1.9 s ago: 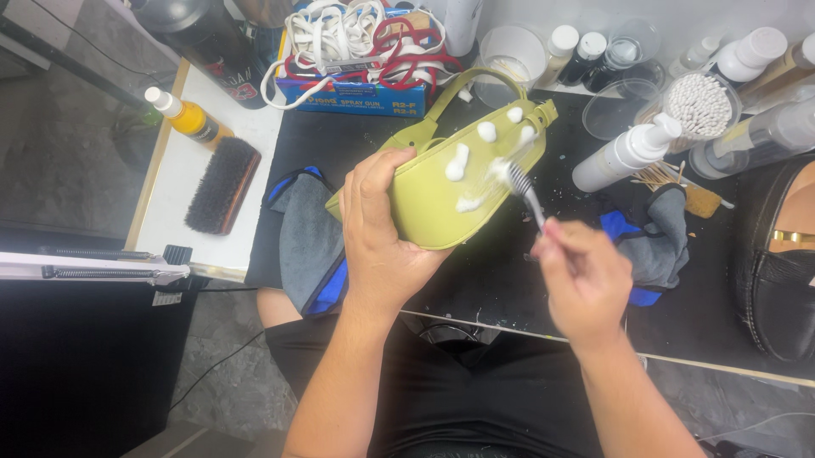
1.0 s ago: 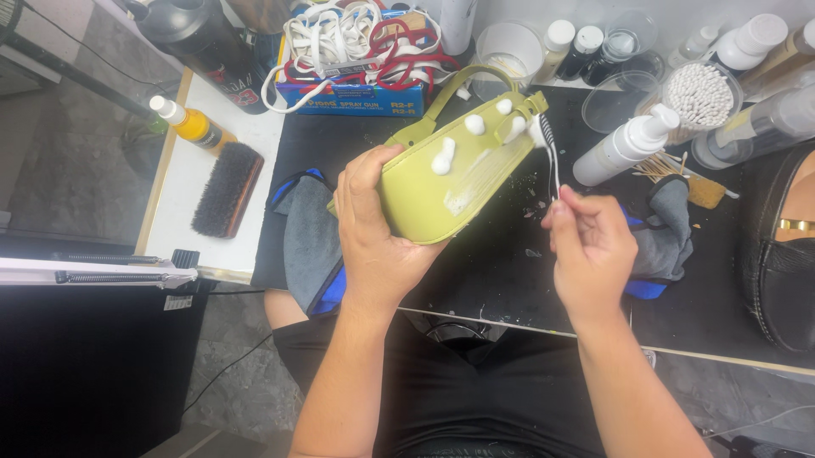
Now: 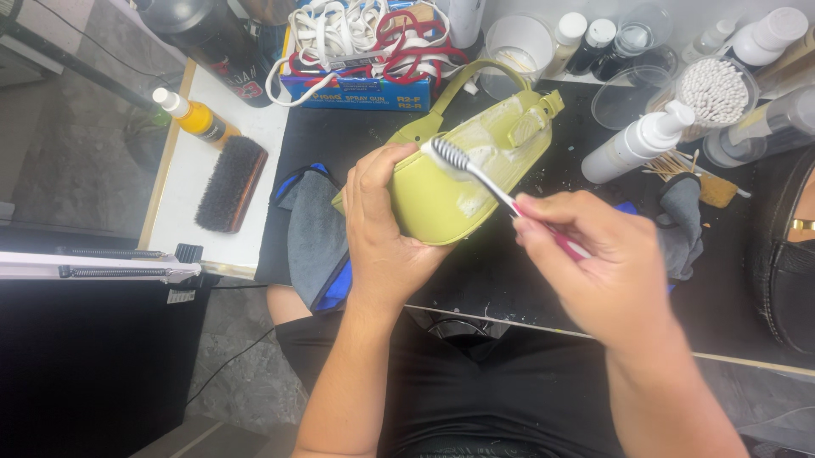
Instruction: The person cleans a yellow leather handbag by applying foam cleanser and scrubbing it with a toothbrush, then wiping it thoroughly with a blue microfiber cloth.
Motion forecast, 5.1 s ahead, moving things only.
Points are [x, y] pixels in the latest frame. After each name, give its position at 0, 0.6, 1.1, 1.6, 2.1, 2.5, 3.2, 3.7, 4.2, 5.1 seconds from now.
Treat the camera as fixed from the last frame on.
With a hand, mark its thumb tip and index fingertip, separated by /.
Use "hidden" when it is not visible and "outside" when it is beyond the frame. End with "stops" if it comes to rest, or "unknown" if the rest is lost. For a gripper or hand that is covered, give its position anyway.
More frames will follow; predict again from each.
pink and white toothbrush: [509, 201] [514, 198] [544, 225] [540, 198] [559, 147] [546, 182] [557, 177] [550, 195] [568, 178] [518, 207]
right hand: [531, 227]/[529, 204] [535, 223]/[534, 203] [559, 236]/[557, 216] [556, 224]/[557, 207] [579, 173]/[576, 160] [560, 207]/[560, 190] [563, 201]/[572, 194] [560, 220]/[565, 207] [575, 205]/[577, 197] [541, 227]/[538, 207]

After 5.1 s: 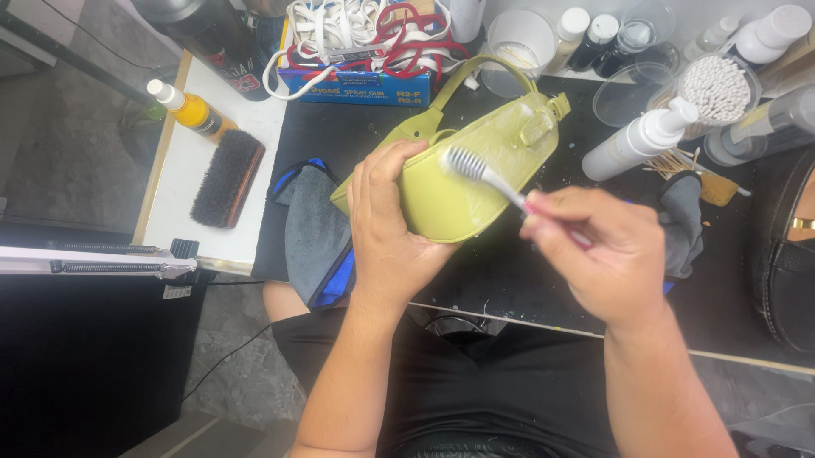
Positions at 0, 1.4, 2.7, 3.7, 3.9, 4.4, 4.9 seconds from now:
yellow leather handbag: [463, 170] [464, 164] [473, 160] [447, 165] [443, 179] [416, 152] [445, 186]
pink and white toothbrush: [520, 201] [565, 159] [544, 161] [502, 114] stops
blue and grey microfiber cloth: [680, 229] [680, 229] [680, 229] [488, 213] [513, 196] [494, 186] [530, 181]
left hand: [479, 211]/[417, 142] [476, 205]/[415, 142] [477, 211]/[411, 142] [495, 226]/[448, 162] [475, 221]/[440, 165] [471, 225]/[443, 177] [470, 225]/[429, 172]
right hand: [544, 221]/[540, 200] [569, 197]/[571, 189] [557, 203]/[547, 165] [475, 260]/[493, 192] [514, 219]/[512, 156] [469, 267]/[468, 190] [509, 198]/[523, 151]

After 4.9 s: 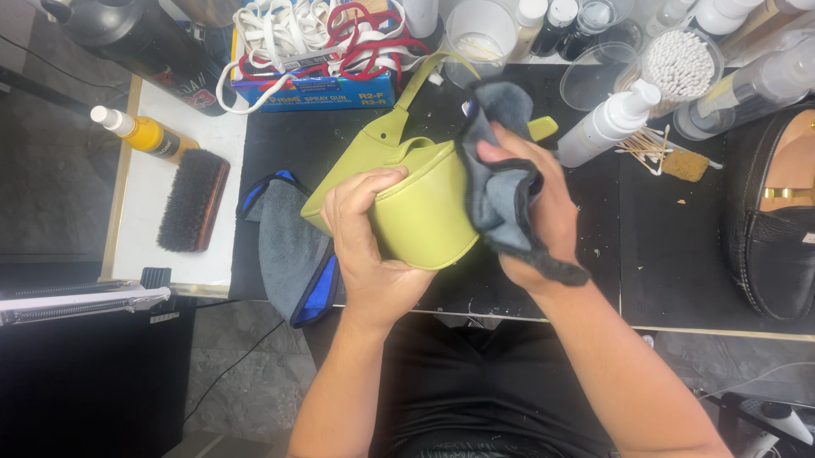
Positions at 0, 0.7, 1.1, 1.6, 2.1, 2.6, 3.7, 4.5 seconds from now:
yellow leather handbag: [414, 191] [412, 183] [391, 175] [388, 175] [411, 187] [414, 190] [404, 226] [400, 234]
blue and grey microfiber cloth: [502, 178] [491, 128] [500, 116] [485, 124] [521, 131] [524, 153] [640, 241] [640, 241]
left hand: [445, 228]/[395, 178] [437, 220]/[359, 168] [418, 210]/[335, 155] [419, 212]/[331, 163] [435, 224]/[356, 166] [435, 228]/[369, 174] [323, 261]/[339, 235] [304, 248]/[287, 221]
right hand: [482, 197]/[491, 148] [504, 171]/[473, 94] [490, 130]/[522, 109] [496, 146]/[495, 99] [504, 150]/[510, 122] [525, 159]/[529, 119] [611, 257]/[618, 230] [496, 239]/[502, 197]

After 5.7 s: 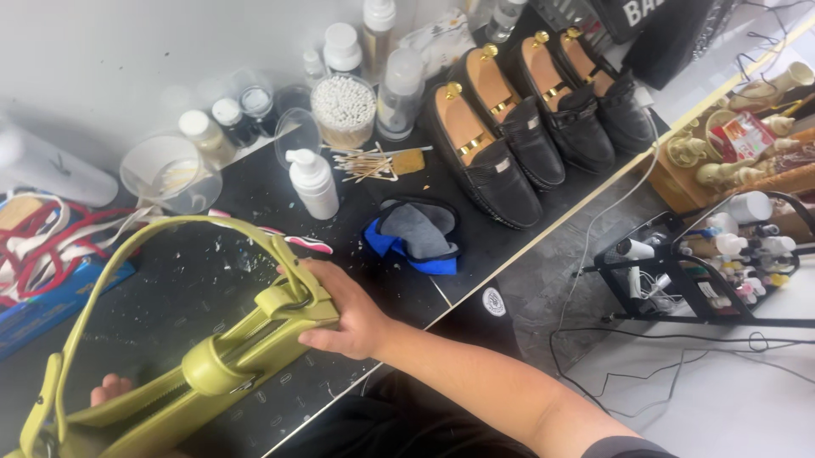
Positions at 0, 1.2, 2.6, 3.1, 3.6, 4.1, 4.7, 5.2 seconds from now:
yellow leather handbag: [210, 375] [245, 346] [256, 335] [248, 350] [254, 344] [343, 331] [453, 239] [319, 298]
left hand: [86, 448]/[78, 382] [104, 452]/[118, 439] [90, 362]/[139, 353] [123, 455]/[119, 405] [203, 423]/[118, 412] [291, 407]/[249, 347] [393, 305]/[372, 250] [285, 312]/[252, 261]
right hand: [304, 341]/[296, 269] [313, 324]/[303, 248] [312, 315]/[312, 246] [322, 334]/[313, 268] [328, 317]/[318, 257] [442, 298]/[421, 227] [652, 172]/[679, 163] [669, 67]/[725, 65]

